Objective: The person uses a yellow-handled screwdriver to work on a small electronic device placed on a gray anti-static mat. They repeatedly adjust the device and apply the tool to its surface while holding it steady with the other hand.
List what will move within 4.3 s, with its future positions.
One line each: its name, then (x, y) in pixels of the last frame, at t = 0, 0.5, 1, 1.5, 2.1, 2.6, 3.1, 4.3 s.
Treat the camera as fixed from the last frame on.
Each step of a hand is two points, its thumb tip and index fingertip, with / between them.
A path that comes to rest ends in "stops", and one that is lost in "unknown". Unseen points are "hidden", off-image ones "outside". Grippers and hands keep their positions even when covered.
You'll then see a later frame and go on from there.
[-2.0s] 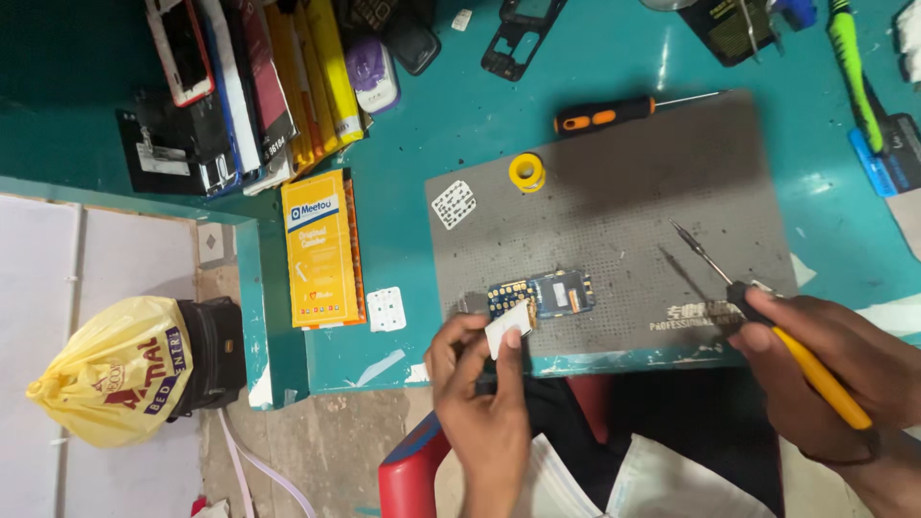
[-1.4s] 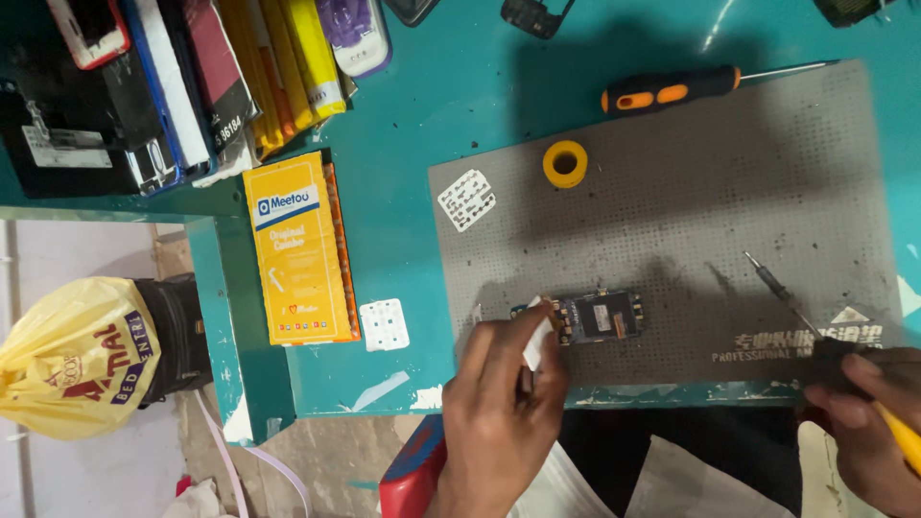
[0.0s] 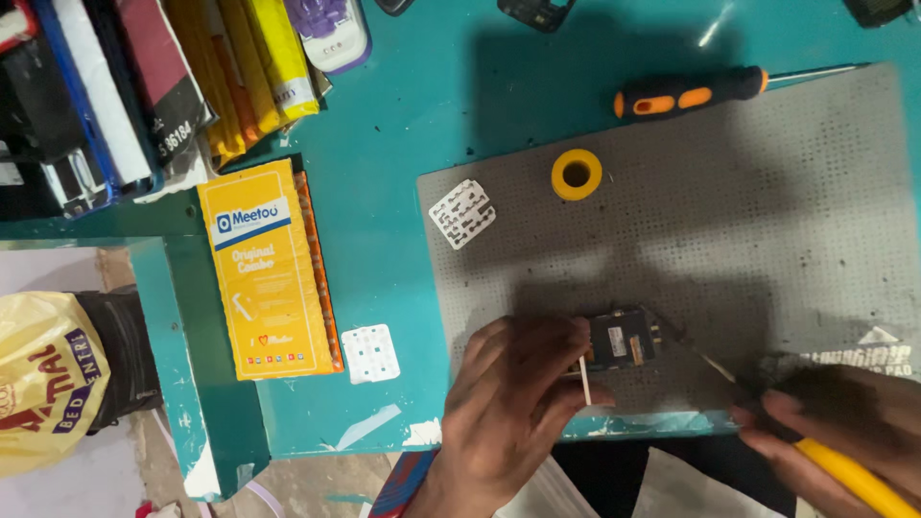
yellow-handled soldering iron: (774, 422) (757, 436) (724, 440) (705, 443) (692, 436) stops
small white phone display: (584, 380) (591, 391) (596, 394) stops
left hand: (608, 402)/(573, 345) (615, 410)/(585, 358) (618, 408)/(593, 354) (625, 412)/(591, 352) (621, 421)/(588, 362) (622, 417)/(587, 362) stops
right hand: (742, 394)/(748, 410) (745, 452)/(757, 399) (708, 488)/(715, 427) (705, 486)/(712, 432) (684, 472)/(689, 432) (681, 470)/(686, 430) (677, 468)/(689, 434) (680, 479)/(685, 441)

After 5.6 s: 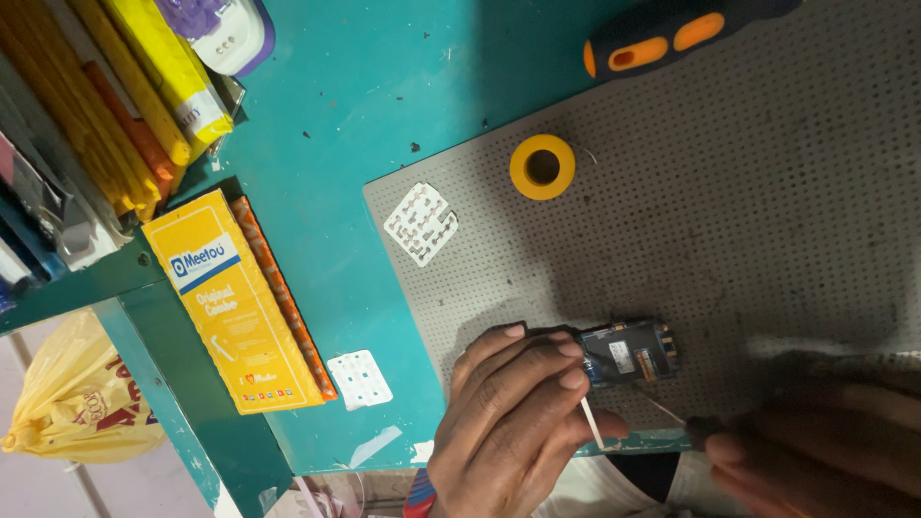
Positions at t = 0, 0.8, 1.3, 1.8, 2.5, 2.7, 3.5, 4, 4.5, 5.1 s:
yellow-handled soldering iron: (718, 442) (709, 436) (704, 434) (701, 434) (706, 437) stops
left hand: (628, 428)/(574, 380) (632, 439)/(575, 391) (626, 432)/(573, 385) (626, 431)/(575, 391) (634, 438)/(584, 398) stops

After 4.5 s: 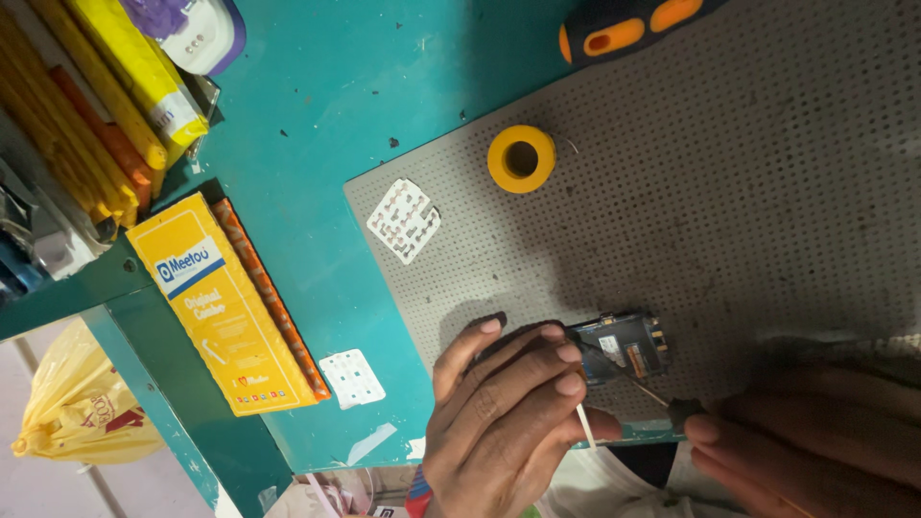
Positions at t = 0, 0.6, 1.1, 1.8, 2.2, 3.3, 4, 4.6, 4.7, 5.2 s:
yellow-handled soldering iron: (699, 426) (703, 428) (703, 430) (707, 432) (707, 433) (708, 438) (707, 437) (709, 439) stops
right hand: (694, 463)/(704, 434) (694, 470)/(701, 437) (698, 470)/(706, 438) (706, 479)/(710, 447) (700, 477)/(707, 445) (700, 481)/(708, 447) (707, 490)/(718, 454) (702, 485)/(712, 449) stops

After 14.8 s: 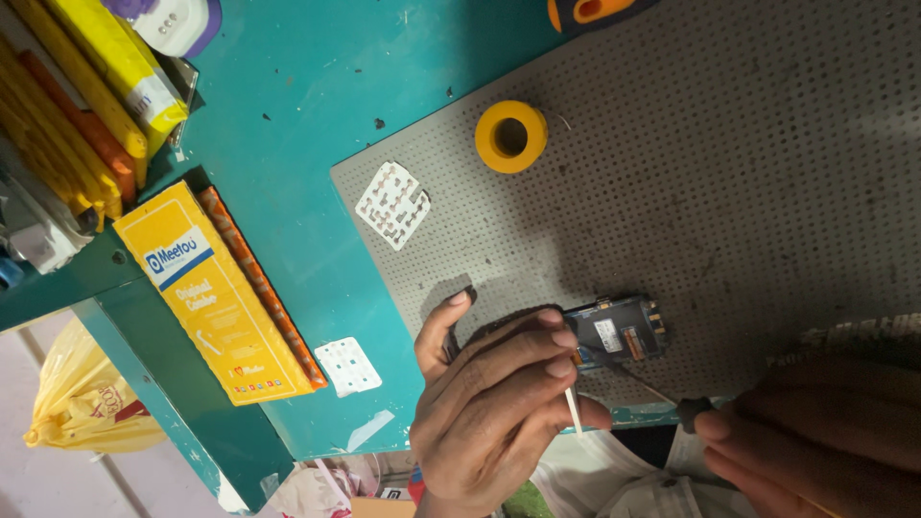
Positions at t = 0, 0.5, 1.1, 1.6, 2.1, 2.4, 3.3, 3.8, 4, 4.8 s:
small white phone display: (573, 407) (572, 408) (573, 407) (573, 407) (574, 407) (574, 404) (545, 390) (547, 393) (544, 388) (544, 383)
left hand: (611, 421)/(566, 373) (608, 420)/(566, 375) (609, 421)/(566, 376) (610, 421)/(566, 377) (609, 421)/(565, 377) (612, 423)/(565, 373) (594, 384)/(552, 347) (583, 380)/(557, 342) (576, 380)/(555, 331) (572, 357)/(538, 308)

